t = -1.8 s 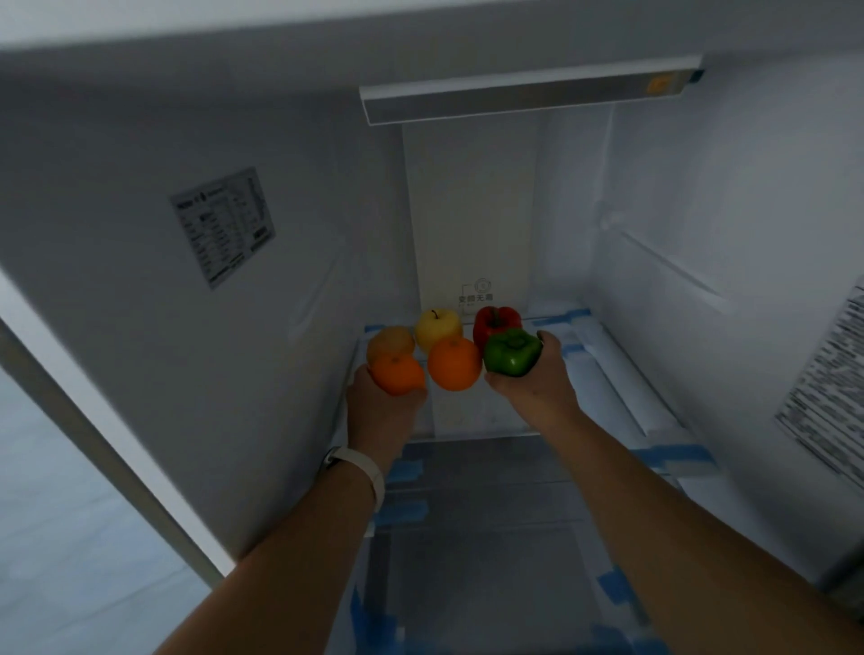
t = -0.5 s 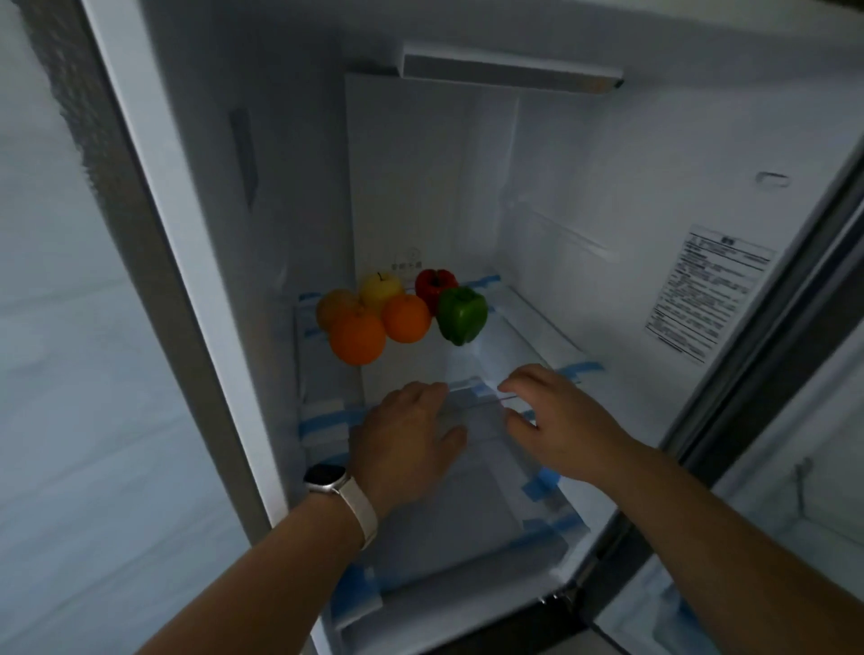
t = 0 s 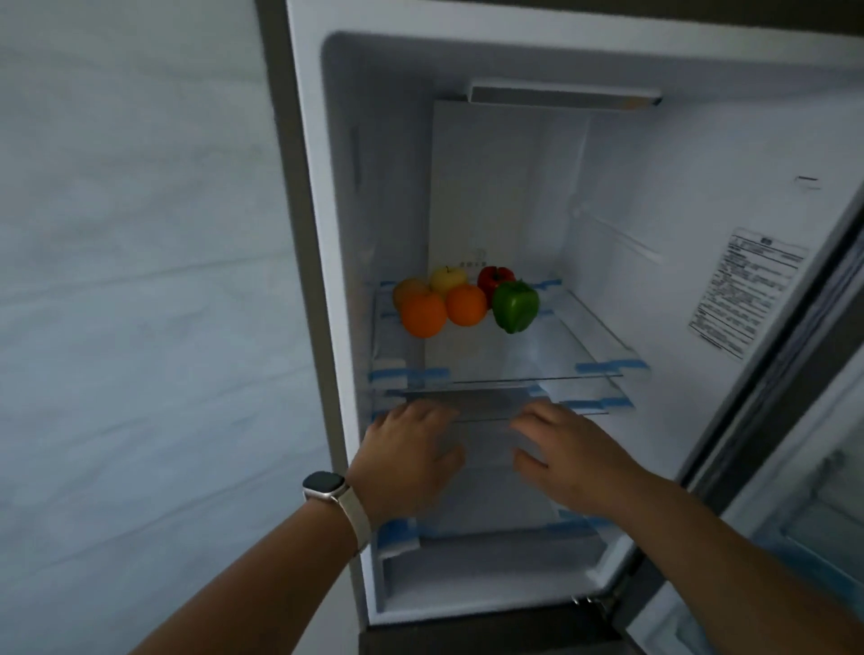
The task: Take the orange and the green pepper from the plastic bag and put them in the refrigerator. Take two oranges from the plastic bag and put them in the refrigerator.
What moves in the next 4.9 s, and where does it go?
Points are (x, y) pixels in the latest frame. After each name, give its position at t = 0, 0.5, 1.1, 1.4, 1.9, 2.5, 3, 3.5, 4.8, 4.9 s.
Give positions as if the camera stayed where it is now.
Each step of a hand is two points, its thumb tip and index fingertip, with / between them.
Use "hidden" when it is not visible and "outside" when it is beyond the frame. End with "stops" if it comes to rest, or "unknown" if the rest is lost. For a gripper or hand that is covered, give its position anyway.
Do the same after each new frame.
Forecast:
left hand: (461, 444)/(457, 400) outside/(380, 587) unknown
right hand: (511, 448)/(508, 424) (459, 641)/(438, 576) unknown

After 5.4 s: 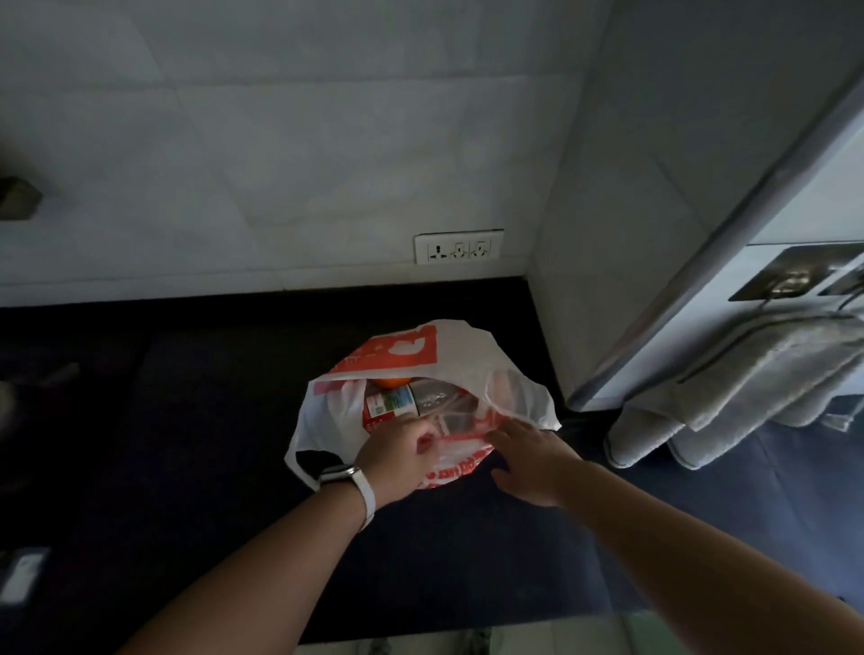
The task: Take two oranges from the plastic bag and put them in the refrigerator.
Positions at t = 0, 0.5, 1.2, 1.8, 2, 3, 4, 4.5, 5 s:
orange: (390, 380) (395, 370) (400, 358) (416, 355) (418, 353) (348, 410) (301, 426) (392, 470) outside
orange: hidden hidden (496, 383) (500, 400) (507, 397) (466, 427) (389, 436) (491, 464) (326, 630)
white plastic bag with red print: (423, 402) (421, 407) (441, 413) stops
left hand: (441, 441)/(440, 445) (421, 388)/(420, 380) (407, 367)/(407, 338) (433, 371)/(423, 338) (433, 369)/(418, 333) (362, 452)/(360, 369) (326, 469)/(308, 380) (436, 512)/(385, 425) outside
right hand: (492, 470)/(481, 429) (455, 414)/(442, 373) (488, 403)/(491, 375) (479, 425)/(494, 371) (488, 426)/(502, 372) (429, 460)/(480, 391) (354, 471)/(398, 388) (460, 508)/(487, 416) outside/(300, 573)

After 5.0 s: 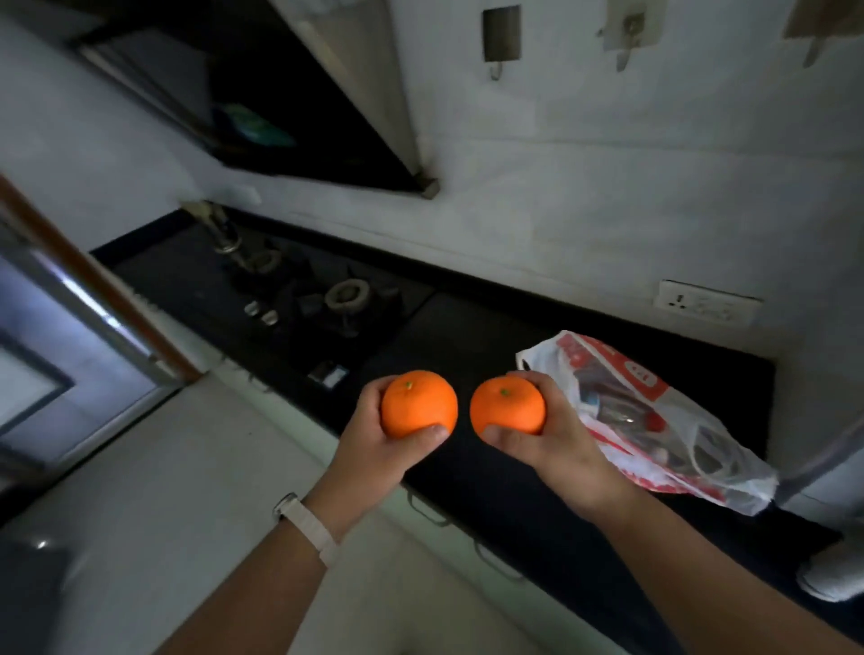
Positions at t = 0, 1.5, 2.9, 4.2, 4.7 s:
orange: (419, 406) outside outside outside outside
orange: (508, 409) outside outside outside outside
left hand: (444, 434)/(410, 377) outside outside outside outside
right hand: (485, 433)/(508, 377) outside outside outside outside

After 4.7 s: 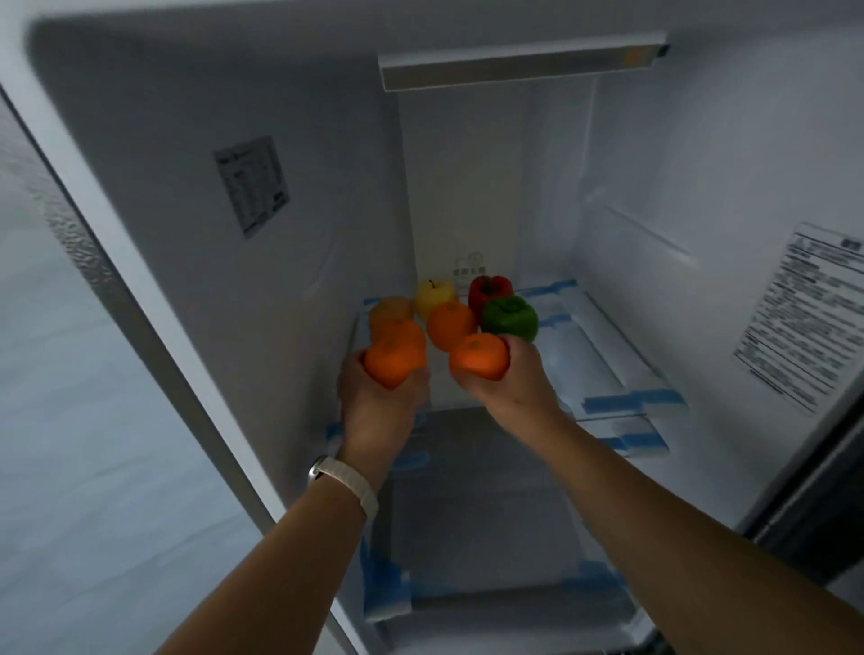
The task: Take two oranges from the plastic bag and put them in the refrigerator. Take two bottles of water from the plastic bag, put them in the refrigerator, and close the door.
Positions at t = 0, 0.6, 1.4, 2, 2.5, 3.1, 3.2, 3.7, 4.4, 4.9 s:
orange: (393, 361) (397, 374) (392, 382) (392, 382) (392, 382) (392, 382) (392, 382) hidden hidden hidden
orange: (479, 358) (459, 364) (463, 370) (463, 370) (463, 370) (463, 370) (463, 370) hidden hidden hidden
left hand: (427, 364)/(405, 355) (427, 378)/(395, 369) (423, 413)/(396, 377) (475, 508)/(456, 454) (505, 552)/(502, 503) outside/(592, 650) outside unknown
right hand: (447, 370)/(475, 347) (438, 378)/(456, 369) (489, 389)/(508, 353) (539, 466)/(547, 427) (570, 535)/(581, 490) outside outside unknown

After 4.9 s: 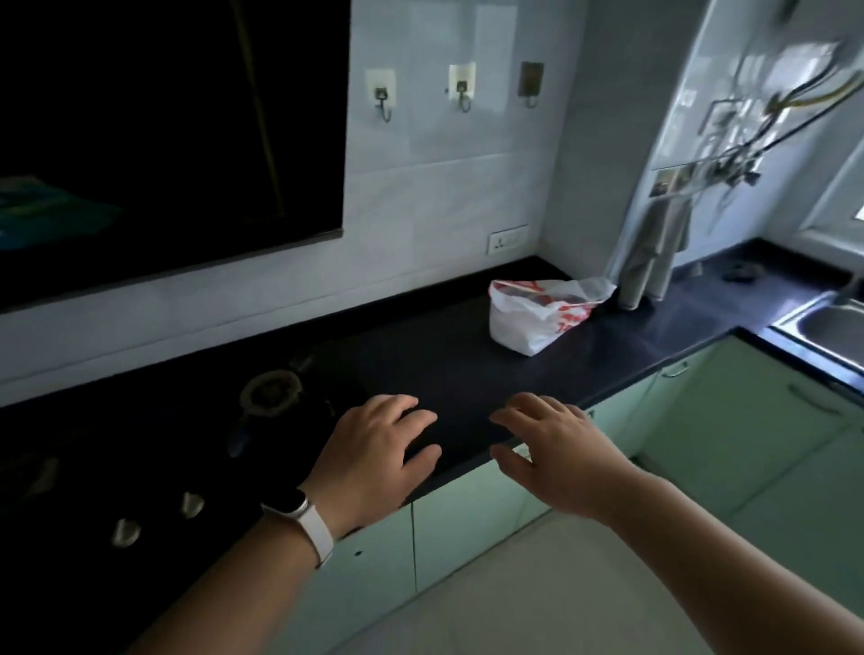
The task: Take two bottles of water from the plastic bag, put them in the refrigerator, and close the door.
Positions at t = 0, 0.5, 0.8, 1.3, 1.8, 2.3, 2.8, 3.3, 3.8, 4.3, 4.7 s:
water bottle with white cap: hidden hidden hidden hidden hidden hidden (565, 293) (565, 293) (565, 303) (567, 282) (551, 250)
left hand: (438, 445)/(432, 415) (484, 371)/(490, 355) (546, 359)/(552, 345) (693, 328)/(681, 313) (689, 306)/(671, 297) (615, 275)/(603, 272) (569, 279)/(560, 281) (563, 297)/(556, 298) (571, 317)/(557, 298) (578, 296)/(561, 284) (556, 268)/(544, 246)
right hand: (490, 447)/(486, 412) (531, 377)/(539, 360) (600, 363)/(599, 349) (746, 332)/(728, 318) (733, 320)/(717, 312) (649, 272)/(636, 270) (594, 288)/(588, 284) (571, 295)/(563, 295) (579, 308)/(558, 301) (579, 285)/(568, 278) (561, 275)/(551, 273)

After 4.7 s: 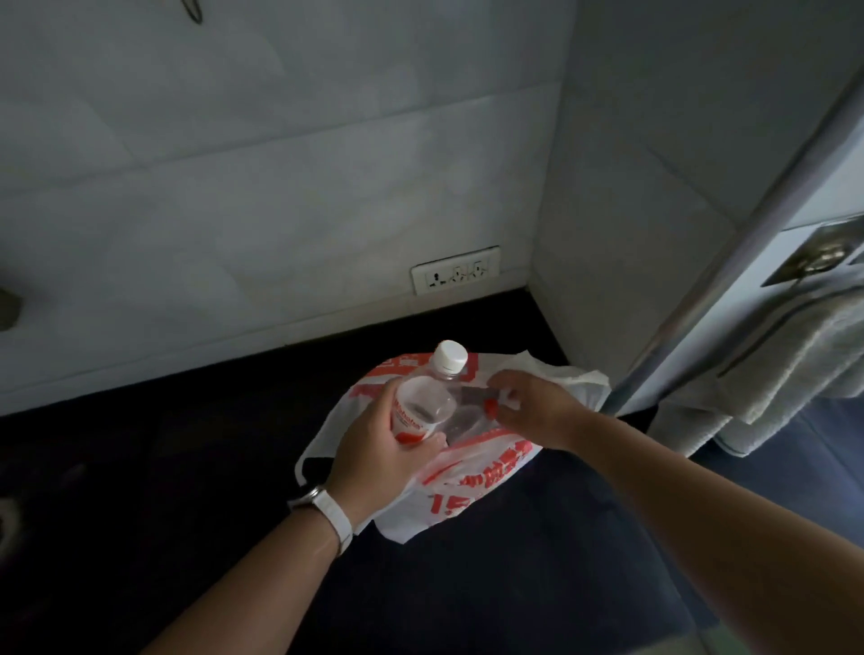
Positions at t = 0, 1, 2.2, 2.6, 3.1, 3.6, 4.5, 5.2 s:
white plastic bag with red print: (445, 443) (470, 484) (470, 484) (470, 484) (470, 484) (470, 484) (470, 484) hidden
water bottle with white cap: (420, 412) (399, 389) (380, 437) (376, 427) (384, 431) (383, 476) outside hidden
water bottle with red cap: (463, 423) (442, 453) (464, 444) (479, 441) (528, 450) (534, 453) outside hidden
left hand: (444, 437)/(427, 380) (424, 414)/(401, 351) (411, 455)/(384, 395) (411, 443)/(382, 383) (425, 443)/(400, 380) (427, 473)/(388, 410) outside unknown
right hand: (496, 404)/(486, 386) (495, 456)/(481, 439) (440, 467)/(467, 408) (445, 465)/(474, 418) (488, 466)/(516, 424) (495, 485)/(516, 437) outside unknown

